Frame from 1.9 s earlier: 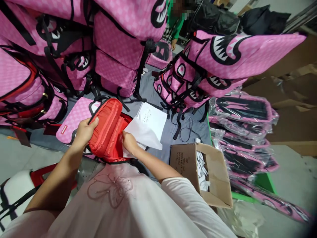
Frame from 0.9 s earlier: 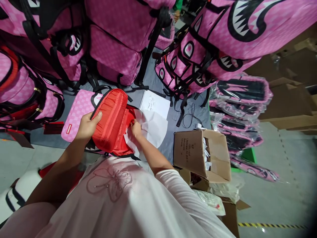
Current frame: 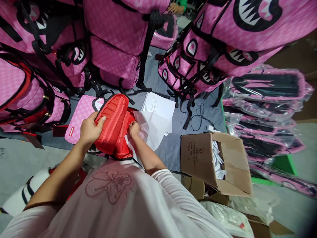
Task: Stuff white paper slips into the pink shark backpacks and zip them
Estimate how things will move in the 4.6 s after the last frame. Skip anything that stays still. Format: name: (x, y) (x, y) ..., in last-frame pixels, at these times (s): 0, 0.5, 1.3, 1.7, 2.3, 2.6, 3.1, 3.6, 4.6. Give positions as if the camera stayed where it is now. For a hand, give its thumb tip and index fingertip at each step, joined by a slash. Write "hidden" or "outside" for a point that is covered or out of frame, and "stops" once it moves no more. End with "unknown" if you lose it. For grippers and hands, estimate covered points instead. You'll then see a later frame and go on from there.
thin white paper sheet: (147, 132) (144, 135) (145, 136) (140, 139) (144, 138) (144, 137) (146, 137) (141, 136) (138, 128)
left hand: (104, 117)/(102, 115) (101, 117)/(99, 116) (102, 117)/(100, 116) (101, 117)/(100, 117) (101, 119)/(99, 119) (100, 119)/(99, 120) stops
right hand: (132, 124)/(131, 124) (142, 123)/(141, 126) (139, 158)/(136, 154) (141, 165)/(136, 161) (129, 136)/(133, 126) (126, 136)/(131, 126) (123, 145)/(124, 135) (122, 143)/(123, 132) (120, 143)/(118, 131)

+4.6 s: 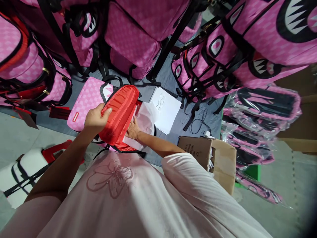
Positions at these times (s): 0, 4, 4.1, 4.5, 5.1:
pink shark backpack with red lining: (107, 116) (121, 117) (123, 119) (119, 123) (121, 128)
right hand: (122, 135)/(121, 123) (155, 139)/(152, 140) (158, 138)/(154, 138) (156, 133)/(159, 123) (119, 132)/(114, 121)

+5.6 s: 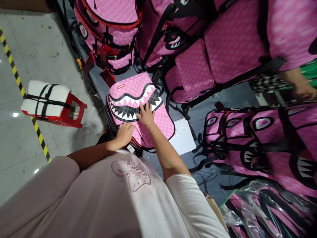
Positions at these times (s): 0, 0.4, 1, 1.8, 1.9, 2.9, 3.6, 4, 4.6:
pink shark backpack with red lining: (140, 111) (138, 110) (141, 105) (142, 105) (143, 103) (141, 100) (147, 101) (144, 102) (154, 105)
left hand: (131, 131)/(134, 132) (119, 129)/(118, 128) (122, 125)/(117, 126) (149, 149)/(146, 151) (148, 151)/(147, 151) (133, 138)/(144, 135) (142, 135)/(151, 132) (142, 136)/(149, 132) (160, 132)/(164, 126)
right hand: (137, 113)/(140, 103) (127, 114)/(132, 104) (119, 113)/(131, 99) (160, 140)/(158, 148) (150, 145)/(151, 152) (175, 107)/(171, 107) (176, 119)/(172, 117) (164, 129)/(161, 127) (156, 142)/(151, 141)

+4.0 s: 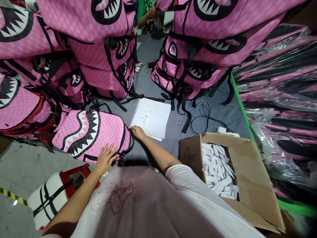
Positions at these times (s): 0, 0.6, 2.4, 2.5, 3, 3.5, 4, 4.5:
pink shark backpack with red lining: (93, 136) (92, 134) (83, 130) (85, 130) (79, 132) (82, 134) (78, 132) (79, 129)
left hand: (115, 155)/(118, 146) (112, 145)/(113, 136) (97, 140)/(99, 129) (100, 141)/(103, 131) (101, 152)/(105, 145) (105, 152)/(106, 144) (109, 147)/(108, 139) (109, 139)/(111, 132)
right hand: (131, 129)/(129, 130) (128, 148)/(125, 150) (131, 120)/(122, 122) (132, 120)/(122, 123) unknown

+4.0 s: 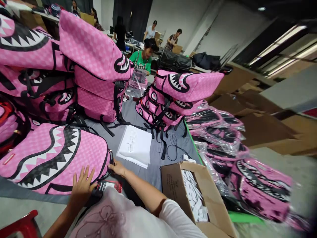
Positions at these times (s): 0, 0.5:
left hand: (96, 179)/(95, 169) (99, 169)/(103, 160)
right hand: (106, 166)/(109, 157) (109, 155)/(112, 155)

